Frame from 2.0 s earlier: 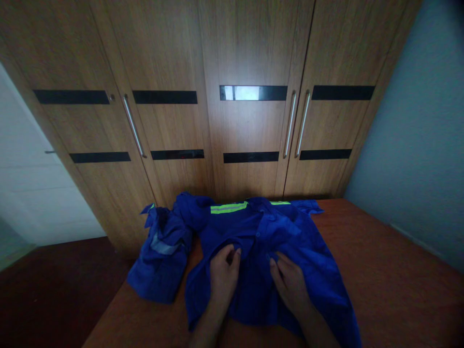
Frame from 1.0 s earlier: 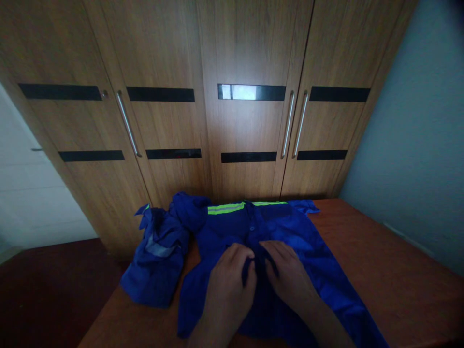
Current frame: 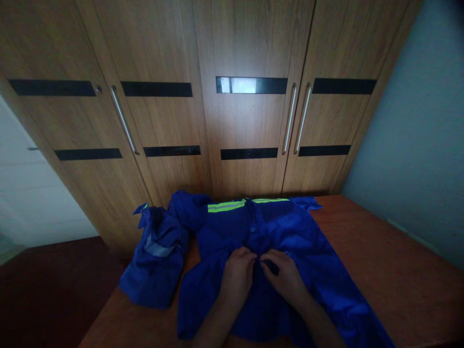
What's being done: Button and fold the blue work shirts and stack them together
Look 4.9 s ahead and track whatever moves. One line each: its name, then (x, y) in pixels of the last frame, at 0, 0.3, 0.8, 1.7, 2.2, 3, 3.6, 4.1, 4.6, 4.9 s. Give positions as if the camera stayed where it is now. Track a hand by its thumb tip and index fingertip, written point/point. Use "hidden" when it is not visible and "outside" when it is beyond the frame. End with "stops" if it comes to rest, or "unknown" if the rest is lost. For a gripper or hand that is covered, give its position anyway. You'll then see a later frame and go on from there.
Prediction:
left hand: (251, 260)/(263, 259) (252, 263)/(266, 261) (228, 238)/(236, 236) (257, 248)/(257, 244) (253, 245)/(259, 246) (251, 244)/(260, 247) (255, 246)/(260, 252) (249, 239)/(255, 241) (250, 243)/(257, 246) (250, 243)/(255, 249)
right hand: (264, 264)/(259, 262) (266, 259)/(260, 255) (290, 245)/(284, 241) (260, 231)/(256, 222) (270, 232)/(264, 225) (261, 244)/(254, 239) (264, 243)/(256, 243) (258, 238)/(255, 238) (264, 241)/(257, 239) (262, 243)/(256, 239)

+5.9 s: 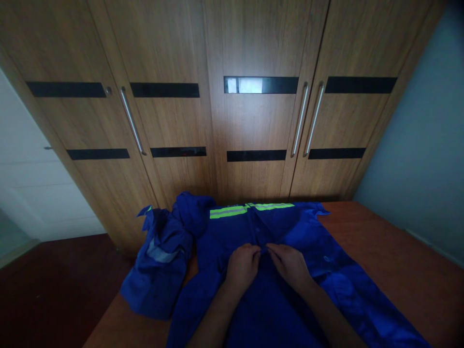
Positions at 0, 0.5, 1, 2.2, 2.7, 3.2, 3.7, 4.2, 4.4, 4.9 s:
left hand: (257, 254)/(264, 255) (230, 234)/(236, 239) (241, 251)/(243, 251) (253, 247)/(260, 249) (254, 250)/(261, 251) (257, 250)/(262, 253) (257, 250)/(264, 252) (252, 247)/(261, 247) (249, 245)/(258, 245) (237, 229)/(241, 234)
right hand: (272, 252)/(264, 248) (305, 234)/(302, 233) (294, 247)/(288, 248) (267, 249)/(257, 241) (266, 247)/(259, 247) (269, 246)/(260, 245) (268, 245)/(261, 244) (273, 243)/(265, 241) (274, 242)/(267, 241) (308, 231)/(306, 234)

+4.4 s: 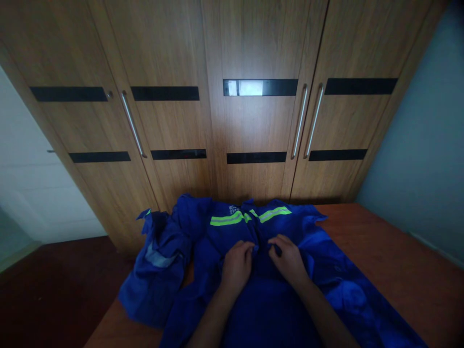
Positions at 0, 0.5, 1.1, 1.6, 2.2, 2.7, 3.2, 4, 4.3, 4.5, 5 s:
left hand: (249, 248)/(258, 248) (237, 232)/(240, 238) (252, 258)/(263, 245) (263, 263)/(260, 262) (263, 265)/(270, 258) (262, 259)/(266, 260) (259, 255)/(264, 253) (253, 257)/(264, 257) (254, 257)/(267, 251) (240, 245)/(250, 249) (235, 246)/(241, 235)
right hand: (274, 245)/(267, 244) (309, 235)/(307, 238) (268, 253)/(256, 244) (276, 234)/(282, 249) (285, 242)/(276, 235) (275, 253)/(270, 253) (270, 253)/(262, 251) (269, 254)/(261, 251) (274, 248)/(267, 243) (296, 235)/(289, 233) (289, 240)/(287, 234)

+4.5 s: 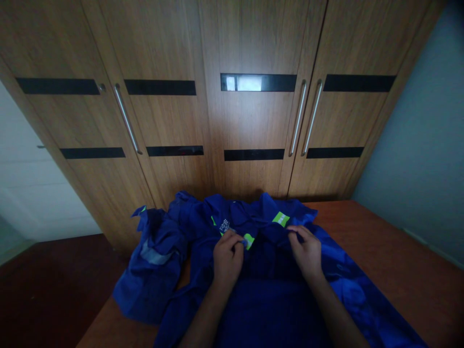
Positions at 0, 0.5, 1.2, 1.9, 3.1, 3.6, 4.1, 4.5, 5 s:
blue work shirt with reflective stripes: (262, 267) (261, 265) (262, 268) (261, 268) (267, 270) (264, 265) (172, 175) (172, 243) (170, 234)
left hand: (237, 243)/(247, 246) (231, 243)/(238, 232) (254, 253)/(256, 244) (250, 253)/(260, 251) (258, 332)/(244, 258) (253, 268)/(249, 241) (162, 184)/(138, 159) (184, 250)/(179, 224) (182, 250)/(168, 224)
right hand: (292, 232)/(286, 230) (286, 237)/(284, 231) (265, 246)/(258, 244) (264, 248)/(257, 246) (303, 255)/(293, 249) (267, 265)/(256, 263) (260, 267)/(255, 268) (260, 273)/(253, 276) (262, 273)/(254, 275)

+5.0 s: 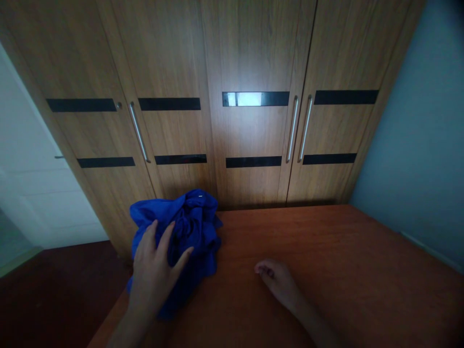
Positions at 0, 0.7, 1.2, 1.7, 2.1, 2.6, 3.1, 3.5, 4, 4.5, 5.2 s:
left hand: (190, 247)/(178, 224) (263, 259)/(264, 243) stops
right hand: (263, 271)/(255, 274) (257, 247)/(252, 249) stops

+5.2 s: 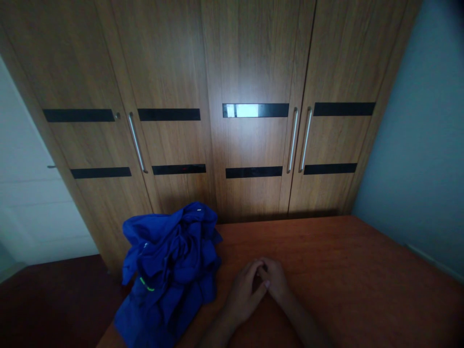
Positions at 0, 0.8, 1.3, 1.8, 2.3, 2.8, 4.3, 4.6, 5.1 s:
left hand: (267, 284)/(267, 265) (268, 291)/(267, 268) (267, 294)/(267, 270) (267, 293)/(267, 271) (267, 293)/(267, 271) (267, 293)/(268, 272) (261, 290)/(267, 272) stops

